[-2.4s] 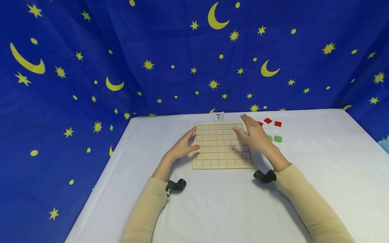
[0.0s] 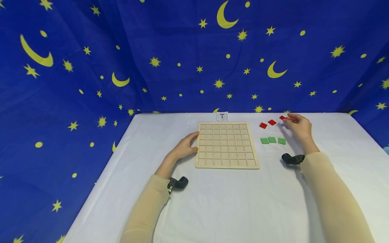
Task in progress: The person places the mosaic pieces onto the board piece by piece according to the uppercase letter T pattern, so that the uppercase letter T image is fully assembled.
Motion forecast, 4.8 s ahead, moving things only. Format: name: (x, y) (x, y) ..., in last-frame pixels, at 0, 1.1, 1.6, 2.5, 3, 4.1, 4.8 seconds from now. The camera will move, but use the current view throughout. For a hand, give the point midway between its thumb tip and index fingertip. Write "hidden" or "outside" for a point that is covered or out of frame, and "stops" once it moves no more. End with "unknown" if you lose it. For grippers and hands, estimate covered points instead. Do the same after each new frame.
red square mosaic tile: (282, 117) (237, 117) (221, 120) (217, 130) stops
right hand: (285, 116) (238, 116) (222, 118) (216, 128) (216, 130) (238, 116) (274, 115)

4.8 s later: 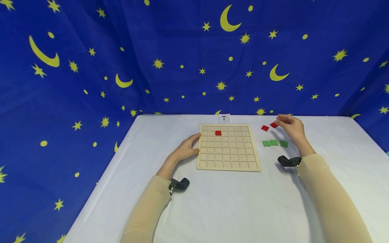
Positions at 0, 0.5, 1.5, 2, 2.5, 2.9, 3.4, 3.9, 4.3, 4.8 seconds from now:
red square mosaic tile: (274, 125) (274, 125) (274, 125) (274, 118) (264, 119) (246, 122) (231, 123) (226, 129) (224, 133) (224, 133)
right hand: (276, 118) (278, 123) (277, 124) (276, 117) (265, 118) (247, 121) (232, 123) (226, 128) (225, 132) (225, 132)

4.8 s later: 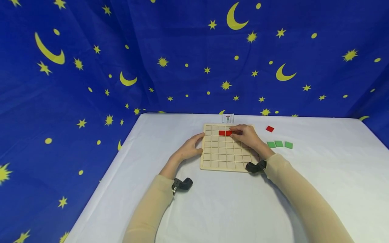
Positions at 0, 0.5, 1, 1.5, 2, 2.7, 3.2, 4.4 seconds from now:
red square mosaic tile: (270, 129) (270, 129) (270, 129) (270, 129) (270, 129) (270, 129) (270, 128) (262, 121)
right hand: (229, 132) (229, 132) (230, 123) (248, 117) (273, 119) (274, 127) (272, 129) (264, 121)

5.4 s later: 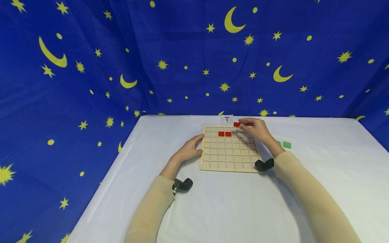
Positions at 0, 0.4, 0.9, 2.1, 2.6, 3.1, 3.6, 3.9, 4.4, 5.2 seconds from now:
red square mosaic tile: (236, 124) (236, 128) (236, 134) stops
right hand: (239, 124) (238, 128) (237, 132) (232, 125) (238, 126) (260, 127) (280, 129) (291, 133) (291, 140) (291, 143)

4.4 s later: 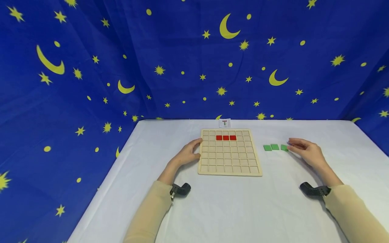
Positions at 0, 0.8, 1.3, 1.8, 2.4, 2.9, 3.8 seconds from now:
green square mosaic tile: (284, 147) (285, 146) (290, 131) (277, 128) (248, 129) (226, 131) (219, 139)
right hand: (288, 143) (288, 145) (293, 131) (280, 127) (250, 128) (228, 130) (219, 138)

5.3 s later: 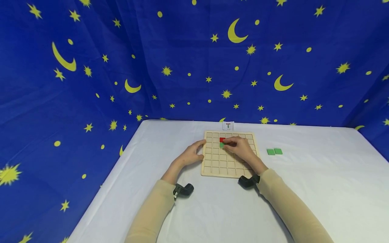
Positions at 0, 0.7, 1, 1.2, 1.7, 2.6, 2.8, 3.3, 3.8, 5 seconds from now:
right hand: (222, 144) (222, 135) (229, 134) (238, 133) (269, 135) (267, 137) (250, 130) (225, 137) (221, 143) (221, 144)

